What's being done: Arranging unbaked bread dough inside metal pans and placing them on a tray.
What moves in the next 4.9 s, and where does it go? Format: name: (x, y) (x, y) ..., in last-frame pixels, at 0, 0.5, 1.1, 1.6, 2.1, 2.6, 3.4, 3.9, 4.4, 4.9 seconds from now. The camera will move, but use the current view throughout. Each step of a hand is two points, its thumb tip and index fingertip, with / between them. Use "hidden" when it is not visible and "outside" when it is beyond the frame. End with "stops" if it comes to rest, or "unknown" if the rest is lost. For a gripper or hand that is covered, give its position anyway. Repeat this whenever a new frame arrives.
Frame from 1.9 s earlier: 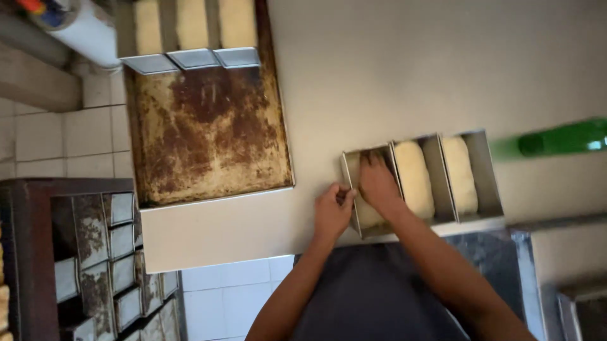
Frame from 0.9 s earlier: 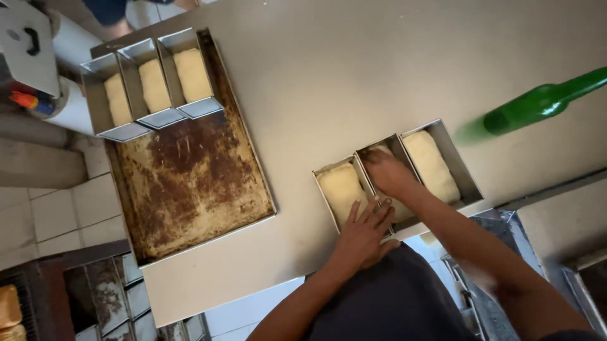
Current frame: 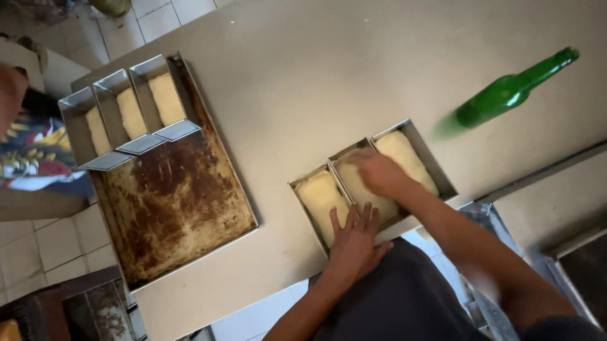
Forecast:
left hand: (393, 248)/(377, 213) (415, 231)/(412, 196) (416, 231)/(412, 194) (311, 220)/(297, 205) (307, 221)/(298, 209) (306, 222)/(298, 211) (307, 223)/(303, 217) (308, 224)/(302, 217) (309, 222)/(304, 216) (359, 216)/(339, 185)
right hand: (365, 174)/(356, 167) (384, 158)/(373, 151) (397, 154)/(392, 145) (326, 189)/(327, 186) (336, 226)/(342, 222) (322, 199)/(327, 196) (343, 241)/(345, 239) (325, 200)/(327, 197) (339, 242)/(344, 238) (369, 203)/(368, 200)

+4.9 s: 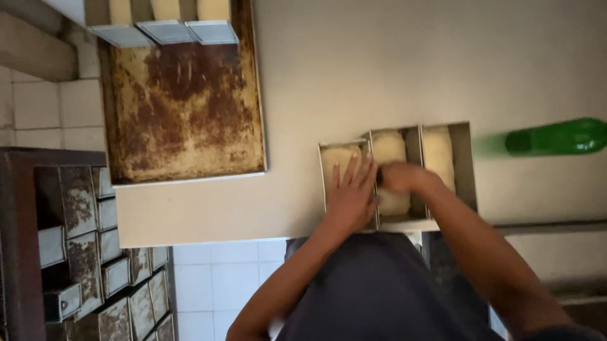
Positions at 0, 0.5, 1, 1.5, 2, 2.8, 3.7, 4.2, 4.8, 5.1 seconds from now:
left hand: (379, 197)/(373, 159) (381, 201)/(375, 162) (381, 204)/(376, 162) (380, 208)/(376, 160) (386, 208)/(377, 162) (438, 209)/(433, 153) (439, 213)/(436, 153) (435, 215)/(436, 154) (433, 217)/(432, 155) (377, 196)/(390, 177)
right hand: (385, 186)/(384, 182) (377, 157)/(381, 153) (386, 209)/(391, 206) (373, 169)/(373, 164) (394, 156)/(396, 156) (415, 161)/(418, 161) (433, 171)/(435, 169) (425, 212)/(425, 207) (419, 159)/(419, 158) (422, 143)/(426, 146)

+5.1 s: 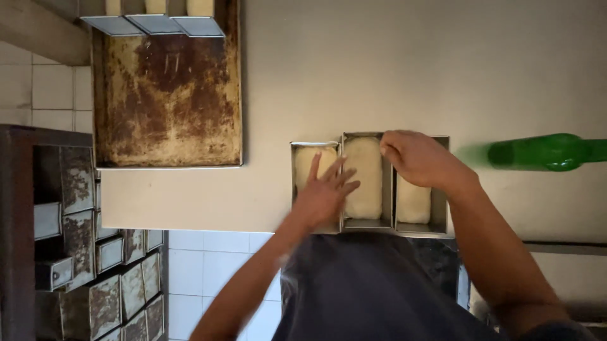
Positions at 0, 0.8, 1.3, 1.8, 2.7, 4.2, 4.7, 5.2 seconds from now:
metal loaf pan with dough: (316, 187) (290, 147) (285, 185) stops
metal loaf pan with dough: (366, 181) (334, 169) (335, 182) stops
metal loaf pan with dough: (420, 185) (421, 180) (385, 189) stops
left hand: (343, 201)/(358, 183) (317, 157)/(309, 151) (324, 183)/(304, 173) (366, 220)/(366, 179) (333, 200)/(325, 176) (304, 185)/(297, 174) stops
right hand: (387, 151)/(393, 154) (428, 163)/(432, 155) (404, 185)/(414, 179) (375, 197)/(378, 196) (369, 165)/(371, 164) (337, 214)/(347, 210) (342, 211)/(344, 208) (340, 175)/(344, 173)

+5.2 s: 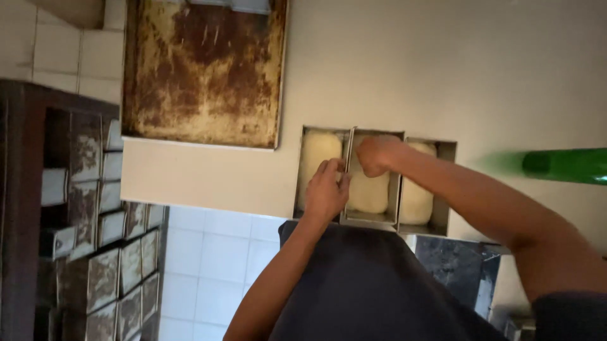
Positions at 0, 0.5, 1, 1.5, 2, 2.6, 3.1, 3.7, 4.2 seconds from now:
metal loaf pan with dough: (322, 173) (321, 175) (320, 177) (317, 179) (318, 180) (320, 176) (324, 177) (325, 180) (308, 172)
left hand: (346, 178)/(341, 168) (347, 178)/(341, 167) (293, 170)/(293, 165) (297, 174)/(293, 165) (299, 174)/(294, 163) (301, 174)/(294, 165) (303, 176)/(298, 165) (305, 180)/(296, 173) (286, 172)/(277, 163)
right hand: (374, 172)/(377, 170) (373, 214)/(376, 210) (320, 162)/(328, 164) (318, 200)/(318, 198) (323, 157)/(328, 157) (320, 206)/(327, 204) (316, 173)/(320, 170) (394, 180)/(415, 180) (390, 170)/(404, 175)

